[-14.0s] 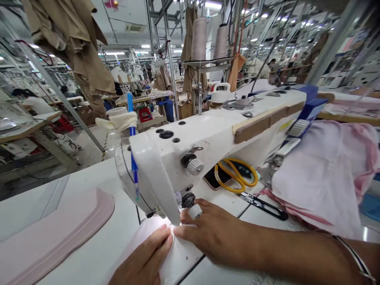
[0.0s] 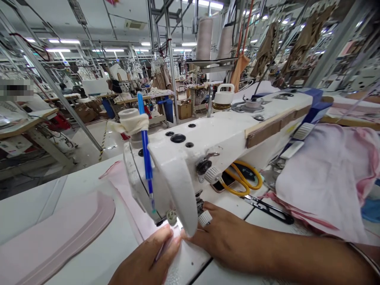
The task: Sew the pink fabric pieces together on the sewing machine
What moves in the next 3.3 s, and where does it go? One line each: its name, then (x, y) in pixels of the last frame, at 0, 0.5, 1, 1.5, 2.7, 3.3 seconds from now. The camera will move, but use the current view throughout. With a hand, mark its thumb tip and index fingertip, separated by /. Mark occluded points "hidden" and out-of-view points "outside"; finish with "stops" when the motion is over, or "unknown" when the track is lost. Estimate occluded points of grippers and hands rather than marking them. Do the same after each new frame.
pale pink fabric piece with darker pink edge: (140, 215) (139, 215) (139, 215) (139, 217) (147, 239) (154, 232)
left hand: (157, 262)/(179, 237) (163, 264)/(180, 246) (164, 266)/(176, 246) (162, 265)/(175, 244) (163, 253)/(162, 222) (173, 248)/(170, 218)
right hand: (196, 242)/(186, 243) (192, 252)/(180, 251) (194, 246)/(180, 242) (194, 244)/(179, 243) outside outside

